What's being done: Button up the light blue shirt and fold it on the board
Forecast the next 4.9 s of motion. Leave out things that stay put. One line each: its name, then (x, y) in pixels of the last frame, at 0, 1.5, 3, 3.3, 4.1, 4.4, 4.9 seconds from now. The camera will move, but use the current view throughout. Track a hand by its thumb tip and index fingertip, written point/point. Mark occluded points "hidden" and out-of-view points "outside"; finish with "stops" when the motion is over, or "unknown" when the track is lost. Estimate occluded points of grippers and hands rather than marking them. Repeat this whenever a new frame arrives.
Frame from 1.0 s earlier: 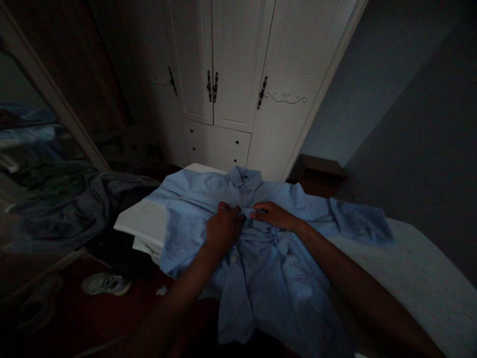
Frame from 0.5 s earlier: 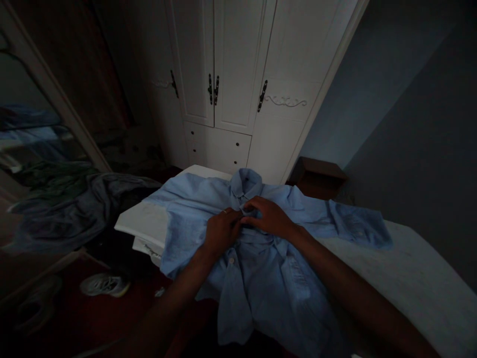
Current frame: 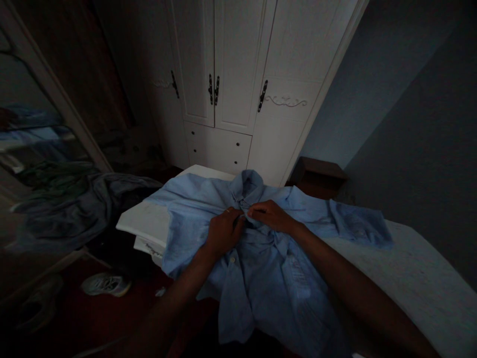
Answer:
right hand: (246, 213)/(249, 220) (244, 220)/(240, 218) (245, 217)/(243, 220) (244, 220)/(243, 221) stops

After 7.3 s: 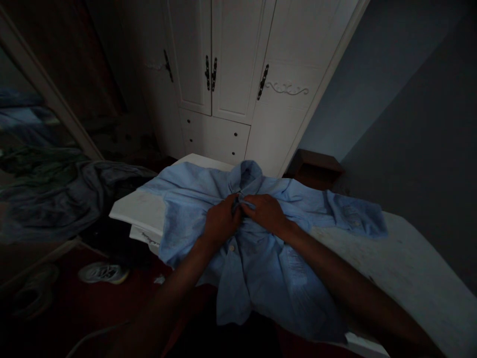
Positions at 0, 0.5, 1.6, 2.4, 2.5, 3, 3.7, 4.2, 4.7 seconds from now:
left hand: (238, 206)/(238, 196) (241, 205)/(241, 194) (242, 208)/(241, 203) (238, 207)/(242, 206) stops

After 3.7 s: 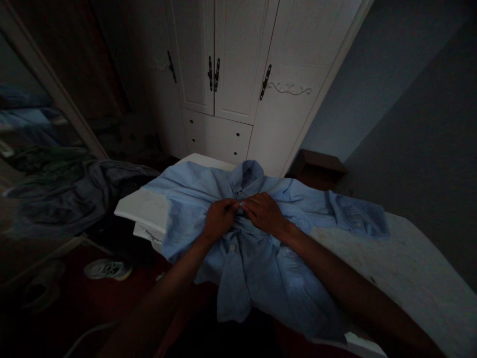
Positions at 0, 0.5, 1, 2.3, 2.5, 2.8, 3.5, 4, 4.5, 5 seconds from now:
left hand: (238, 204)/(243, 207) (240, 205)/(246, 206) (241, 203)/(245, 205) (247, 205)/(242, 198) (247, 204)/(243, 201) (244, 201)/(245, 200) (245, 203)/(246, 201) (244, 202)/(246, 199) (249, 205)/(245, 201) (245, 205)/(243, 201)
right hand: (242, 208)/(243, 208) (243, 207)/(246, 208) (246, 205)/(246, 209) (250, 203)/(250, 205) (251, 199)/(248, 203) (250, 198)/(249, 202) (249, 197)/(250, 204) (249, 200)/(250, 204) stops

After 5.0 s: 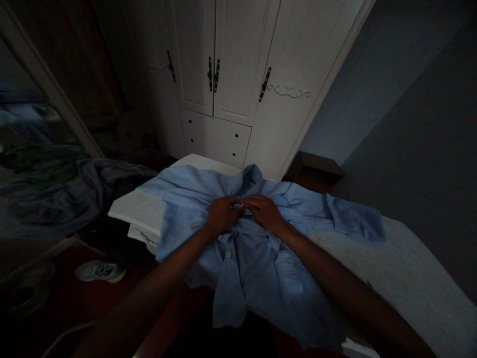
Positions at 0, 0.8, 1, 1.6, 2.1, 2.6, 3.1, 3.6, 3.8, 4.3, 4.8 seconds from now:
left hand: (243, 207)/(241, 203) (246, 209)/(244, 206) (245, 207)/(241, 207) (244, 207)/(242, 208) (244, 211)/(244, 209) (238, 197)/(238, 199) (246, 210)/(244, 194) (239, 204)/(241, 202) (237, 204)/(246, 201) (250, 205)/(251, 200) (255, 196)/(251, 199)
right hand: (245, 205)/(237, 203) (246, 204)/(242, 204) (246, 202)/(243, 203) (248, 203)/(242, 205) (245, 205)/(245, 208) (263, 192)/(262, 198) (248, 207)/(254, 202) (248, 206)/(247, 204) (250, 205)/(251, 206) (254, 199)/(252, 202) (255, 196)/(255, 198)

